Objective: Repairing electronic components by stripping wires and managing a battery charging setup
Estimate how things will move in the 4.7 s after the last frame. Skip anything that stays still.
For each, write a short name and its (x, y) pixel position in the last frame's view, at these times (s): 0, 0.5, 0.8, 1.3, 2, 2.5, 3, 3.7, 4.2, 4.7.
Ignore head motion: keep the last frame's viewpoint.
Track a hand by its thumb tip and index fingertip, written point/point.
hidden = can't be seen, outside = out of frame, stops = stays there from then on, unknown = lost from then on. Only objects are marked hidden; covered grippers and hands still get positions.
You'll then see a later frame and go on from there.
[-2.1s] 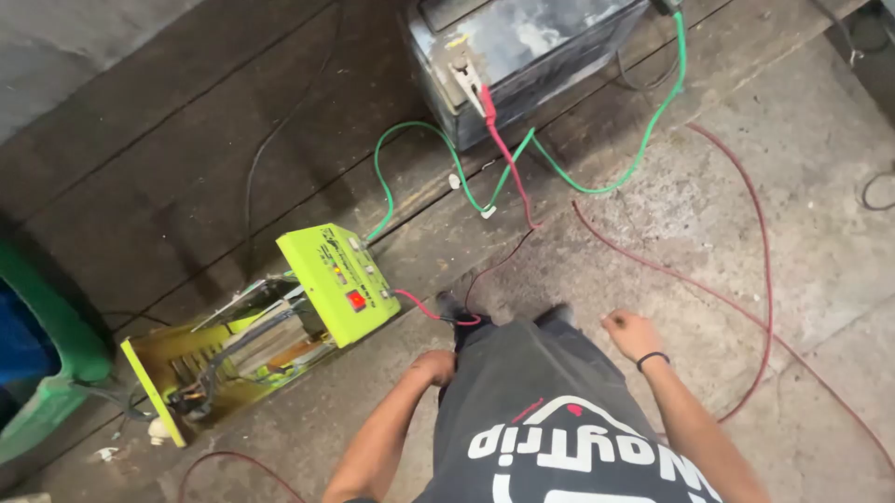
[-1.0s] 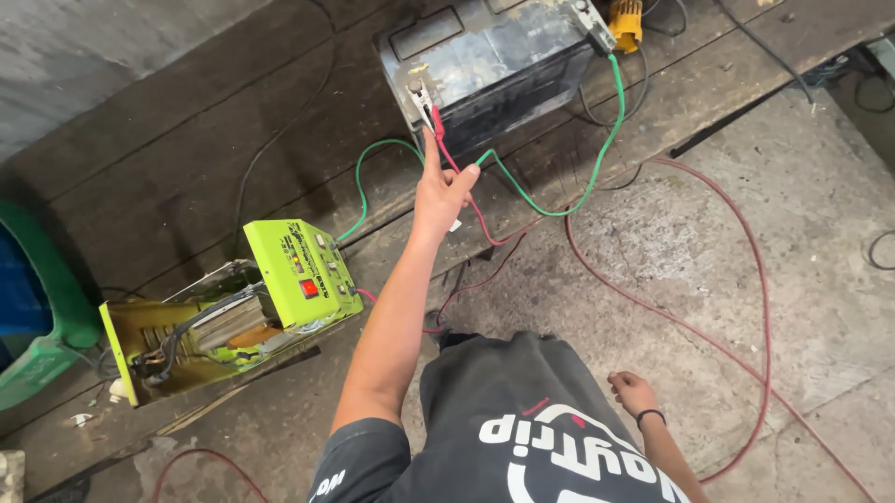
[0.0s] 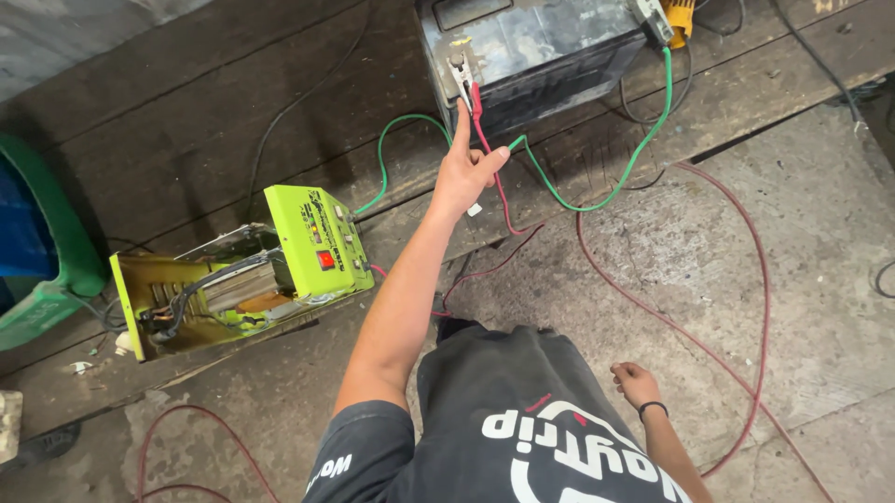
left hand: (503, 153)/(461, 106) (501, 155)/(463, 104) (491, 248)/(484, 214) (487, 347)/(489, 325) (477, 350)/(479, 329) (469, 348)/(472, 326) (482, 338)/(487, 319) (719, 359)/(726, 347) (841, 234)/(837, 230) outside/(891, 105)
right hand: (614, 364)/(612, 369) (615, 354)/(612, 359) (649, 251)/(652, 258) (641, 29)/(655, 13) (645, 28)/(661, 20) (632, 33)/(666, 18) (646, 119)/(689, 84) (673, 432)/(671, 427) (756, 286)/(752, 279) (846, 127)/(840, 112)

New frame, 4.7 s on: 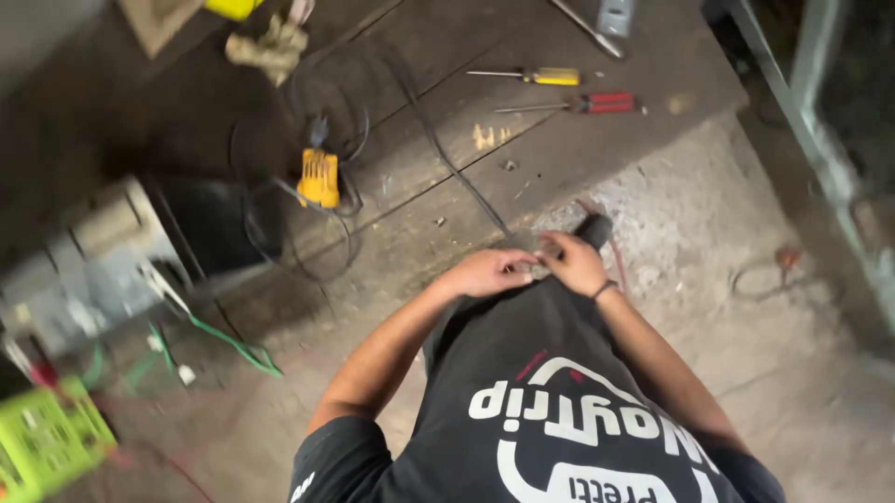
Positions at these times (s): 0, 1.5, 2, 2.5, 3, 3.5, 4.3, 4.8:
black power cord: (429, 133) (553, 164) hidden hidden hidden hidden hidden hidden
left hand: (532, 278)/(538, 261) (488, 164)/(492, 157) unknown
right hand: (538, 254)/(539, 232) (639, 170)/(643, 165) (658, 186)/(660, 182) (801, 329)/(791, 326) (774, 450)/(763, 449) outside outside outside

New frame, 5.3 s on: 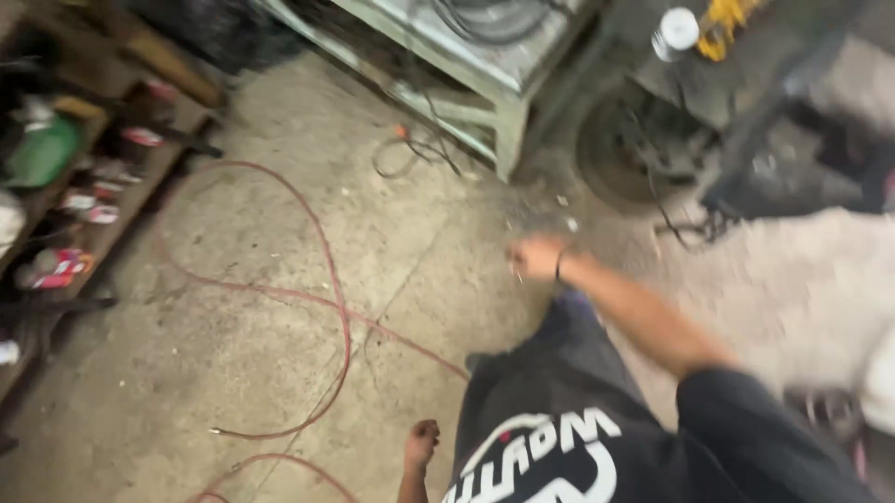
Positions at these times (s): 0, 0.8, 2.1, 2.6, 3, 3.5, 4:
yellow angle grinder: (727, 21) (727, 21) hidden hidden outside outside outside
left hand: (437, 423)/(440, 426) (437, 238)/(437, 236) (323, 183)/(326, 181) (319, 166)/(323, 165) (422, 106)/(432, 97) outside outside
right hand: (512, 266)/(511, 255) outside unknown

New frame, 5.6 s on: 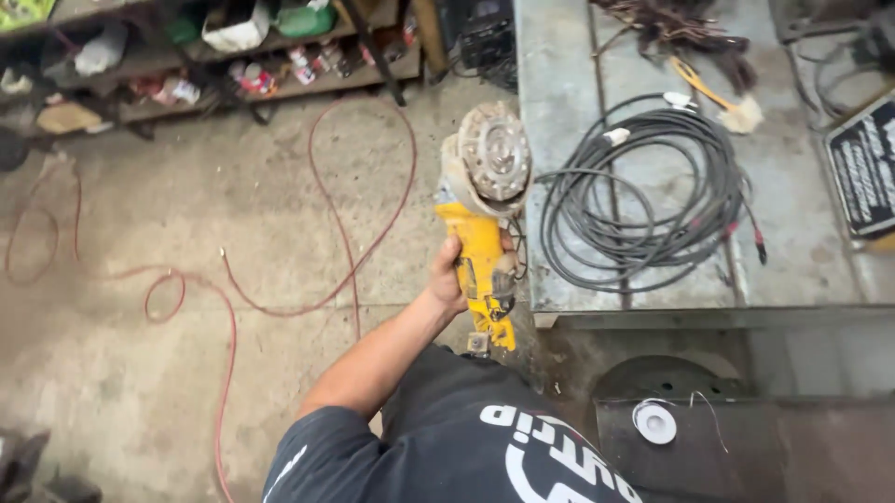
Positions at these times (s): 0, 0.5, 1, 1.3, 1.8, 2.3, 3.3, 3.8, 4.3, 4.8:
yellow angle grinder: (477, 231) (450, 261) (370, 249) (268, 229) (179, 143) (124, 33) outside outside hidden hidden
left hand: (452, 249)/(508, 243) (447, 280)/(476, 270) (369, 260)/(397, 249) (269, 237)/(295, 229) (180, 155)/(205, 148) (126, 32)/(130, 37) outside outside outside (127, 14)/(138, 24)

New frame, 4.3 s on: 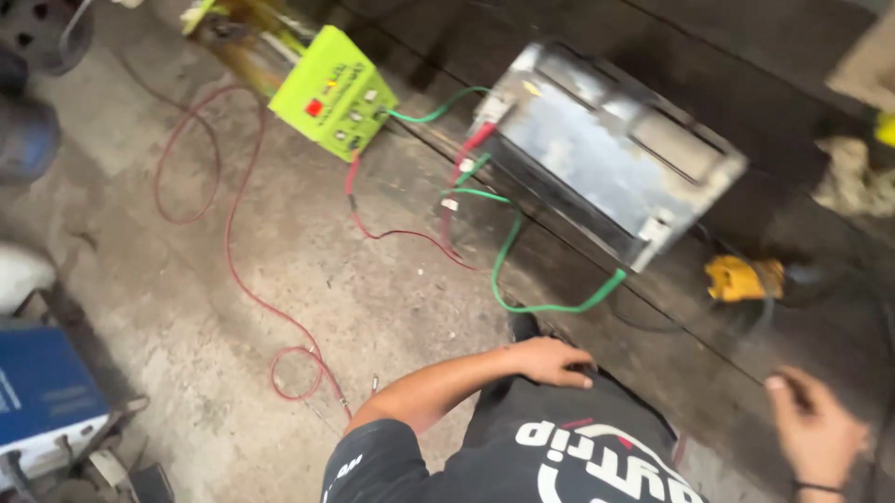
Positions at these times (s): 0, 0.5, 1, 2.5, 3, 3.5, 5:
left hand: (591, 386)/(596, 370) (525, 374)/(523, 367) (395, 333)/(403, 325) unknown
right hand: (778, 386)/(786, 372) (534, 374)/(525, 362) (416, 340)/(422, 336) unknown

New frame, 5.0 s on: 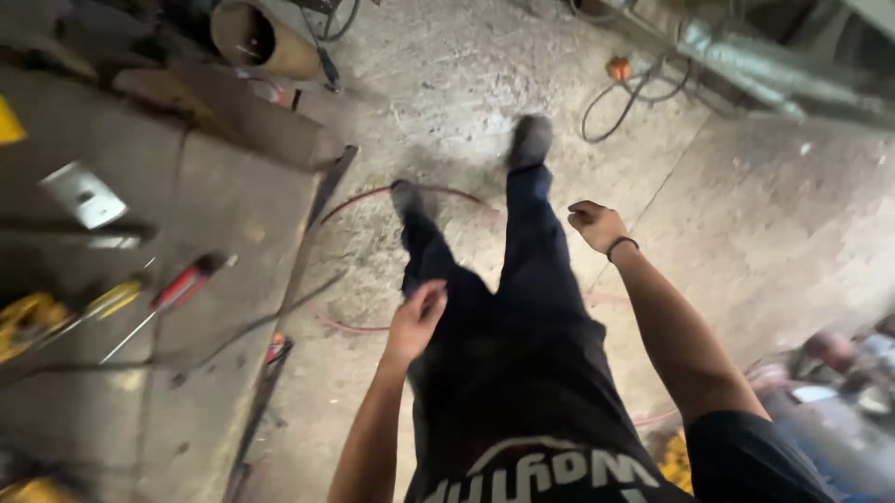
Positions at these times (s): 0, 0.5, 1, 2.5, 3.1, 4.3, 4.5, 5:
red and blue cutting pliers: hidden hidden (559, 77) (355, 343) (290, 293) (58, 325) (131, 297) (153, 382)
black power cord: (238, 337) (238, 337) (238, 337) (238, 337) (212, 323) (60, 443) (39, 465) (64, 457)
left hand: (444, 304)/(442, 286) (510, 215)/(476, 205) (544, 205)/(513, 200) (377, 412)/(347, 400) (172, 352)/(170, 340) (44, 454)/(49, 431) outside/(30, 440) (37, 456)/(62, 437)
right hand: (567, 220)/(567, 209) (573, 50)/(594, 28) (552, 84)/(552, 88) (385, 374)/(375, 367) (306, 327)/(291, 315) (24, 345)/(51, 324) (133, 325)/(131, 316) (178, 400)/(108, 369)

